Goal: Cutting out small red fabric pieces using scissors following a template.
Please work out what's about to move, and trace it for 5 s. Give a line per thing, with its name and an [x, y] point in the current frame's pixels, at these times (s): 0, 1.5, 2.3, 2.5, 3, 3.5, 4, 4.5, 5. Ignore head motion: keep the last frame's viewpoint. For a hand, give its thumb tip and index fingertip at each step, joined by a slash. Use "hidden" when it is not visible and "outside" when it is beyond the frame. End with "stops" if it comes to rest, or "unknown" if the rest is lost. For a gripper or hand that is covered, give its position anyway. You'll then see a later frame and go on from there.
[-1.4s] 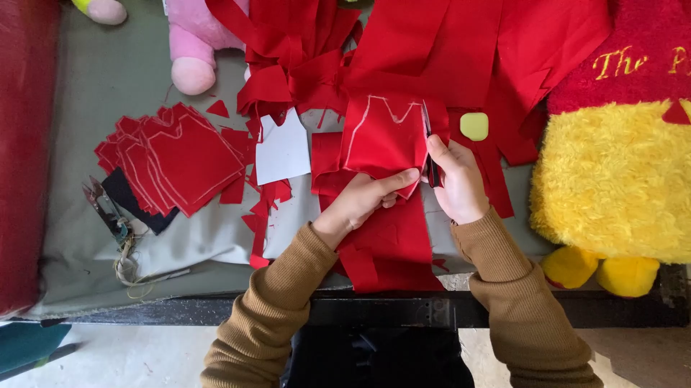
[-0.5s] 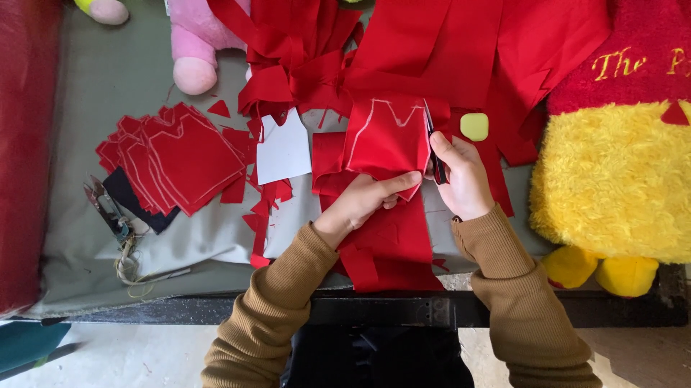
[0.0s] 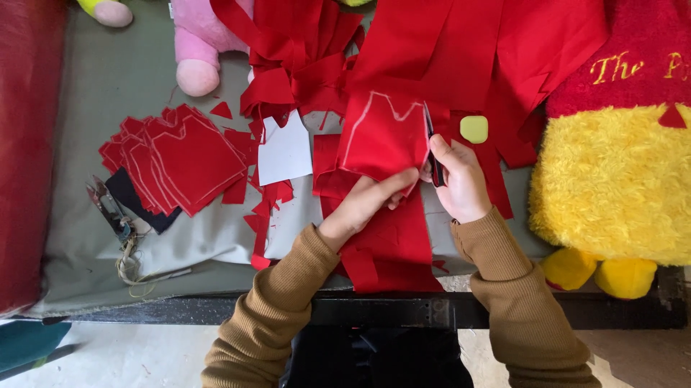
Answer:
black-handled thread snips: [433, 151] [432, 183] [407, 175] [409, 170] [409, 166] [413, 164] [421, 156] [418, 153] [427, 156]
red fabric with chalk outline: [383, 140] [354, 142] [356, 143] [359, 145] [364, 148] [367, 148] [366, 152] [369, 151] [373, 155]
left hand: [419, 174]/[407, 178] [372, 132]/[364, 136] [378, 136]/[368, 132] [385, 138]/[373, 131] [395, 148]/[384, 139] [397, 148]/[384, 133] [402, 151]/[388, 135] [398, 151]/[386, 132] [405, 158]/[393, 139]
right hand: [435, 137]/[429, 158] [431, 193]/[427, 181] [409, 165]/[396, 180] [411, 162]/[398, 172] [414, 155]/[400, 167] [416, 154]/[405, 167] [431, 152]/[429, 171] [429, 146]/[419, 171] [432, 151]/[431, 181]

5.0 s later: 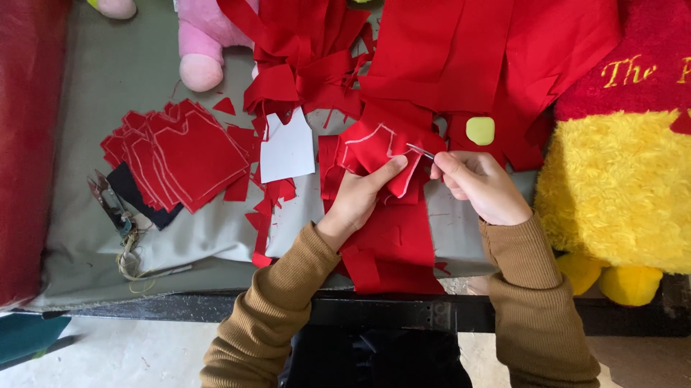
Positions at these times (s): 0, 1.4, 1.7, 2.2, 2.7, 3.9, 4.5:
black-handled thread snips: [433, 157] [423, 165] [423, 165] [425, 166] [422, 166] stops
left hand: [410, 159]/[399, 139] [418, 164]/[407, 148] [418, 166]/[406, 149] [416, 165]/[407, 152] [417, 167]/[407, 155] [390, 147]/[384, 150] [396, 155]/[392, 156]
right hand: [438, 152]/[436, 183] [427, 157]/[424, 183] [429, 157]/[428, 185] [430, 162]/[427, 188] [428, 162]/[428, 189] [426, 163]/[424, 190] [425, 162]/[422, 187]

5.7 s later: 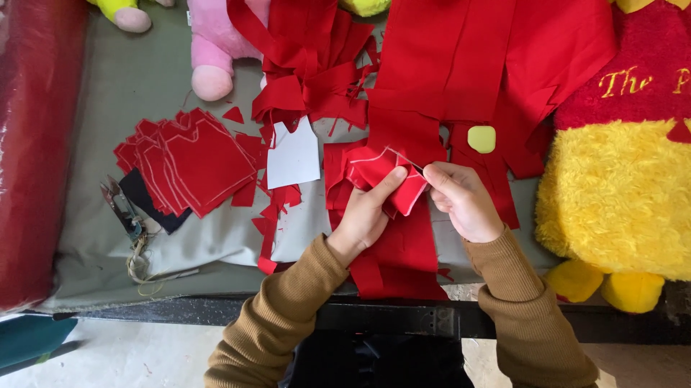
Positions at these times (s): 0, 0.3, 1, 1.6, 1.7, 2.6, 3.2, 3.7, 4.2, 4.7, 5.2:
red fabric with chalk outline: [385, 177] [381, 175] [376, 180] [377, 180] [377, 180] [379, 182] [384, 187] [388, 189] stops
left hand: [403, 169]/[399, 165] [391, 162]/[390, 158] [382, 162]/[381, 166] [385, 160]/[381, 167] [385, 161]/[381, 167] [389, 160]/[383, 168] [396, 168]/[389, 175] [400, 171]/[393, 174] [402, 174]/[395, 175] [404, 175]/[396, 180] [404, 176]/[396, 183]
right hand: [425, 168]/[425, 191] [422, 168]/[419, 191] [414, 169]/[415, 193] [413, 169]/[410, 191] [413, 168]/[410, 191] [413, 167]/[415, 193] [415, 169]/[416, 193] [413, 167]/[416, 191] [411, 167]/[418, 191] [412, 167]/[418, 192] [415, 164]/[425, 191]

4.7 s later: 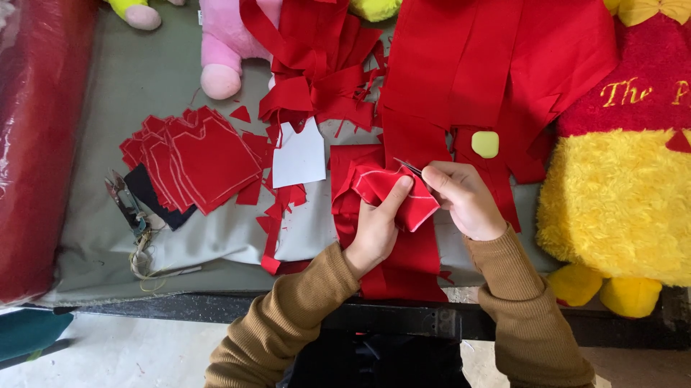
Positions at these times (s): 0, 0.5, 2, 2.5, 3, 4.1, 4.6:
black-handled thread snips: [418, 172] [417, 170] [545, 130] [520, 132] [396, 187] [409, 181] [407, 183]
red fabric with chalk outline: [394, 192] [395, 193] [450, 152] [433, 135] [424, 128] [434, 134] [437, 131]
left hand: [410, 176]/[403, 181] [411, 178]/[403, 184] [382, 154]/[400, 164] [368, 144]/[373, 150] [363, 143]/[373, 147] [357, 153]/[389, 165] [398, 165]/[395, 179]
right hand: [419, 169]/[424, 194] [422, 166]/[430, 192] [502, 140]/[523, 146] [491, 133]/[500, 140] [393, 201]/[380, 196] [401, 192]/[393, 186] [396, 196]/[389, 188]

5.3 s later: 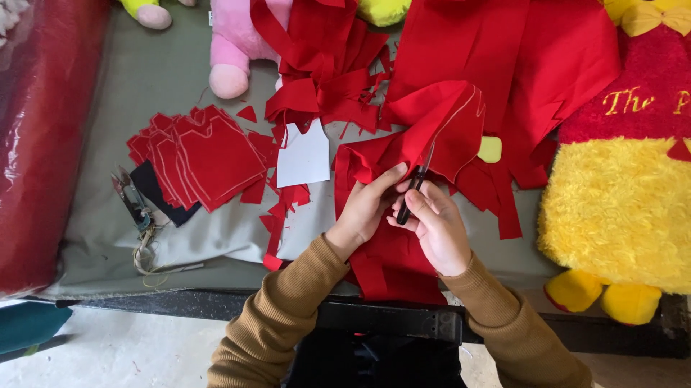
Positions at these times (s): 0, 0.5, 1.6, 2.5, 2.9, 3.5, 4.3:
red fabric with chalk outline: [449, 134] [447, 133] [440, 132] [439, 134] [437, 131] [434, 131] [434, 126]
left hand: [405, 171]/[404, 174] [407, 173]/[408, 172] [390, 154]/[394, 168] [408, 168]/[409, 180] [406, 167]/[404, 189] [386, 151]/[411, 167] [392, 155]/[394, 167]

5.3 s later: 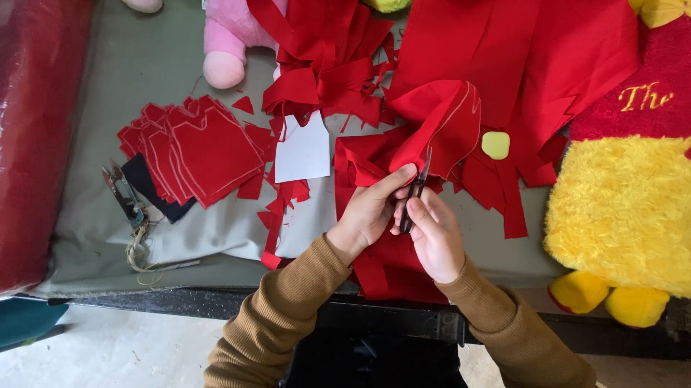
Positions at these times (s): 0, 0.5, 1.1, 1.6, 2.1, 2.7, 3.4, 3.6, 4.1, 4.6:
black-handled thread snips: [417, 190] [420, 187] [416, 188] [420, 187] [421, 187] [425, 187] [426, 186] [429, 184] [432, 184] [439, 182]
left hand: [416, 172]/[409, 193] [414, 168]/[410, 192] [412, 165]/[406, 193] [414, 168]/[408, 195] [414, 167]/[410, 196] [418, 172]/[415, 196] [419, 172]/[421, 193] [419, 173]/[420, 192] [429, 177]/[422, 178] [428, 178]/[416, 179]
right hand: [411, 200]/[397, 195] [415, 193]/[401, 191] [411, 193]/[400, 190] [415, 194]/[404, 194] [416, 192]/[405, 195] [422, 193]/[408, 195] [423, 193]/[411, 198] [427, 191]/[414, 193] [431, 190]/[418, 195] [440, 187]/[425, 192]

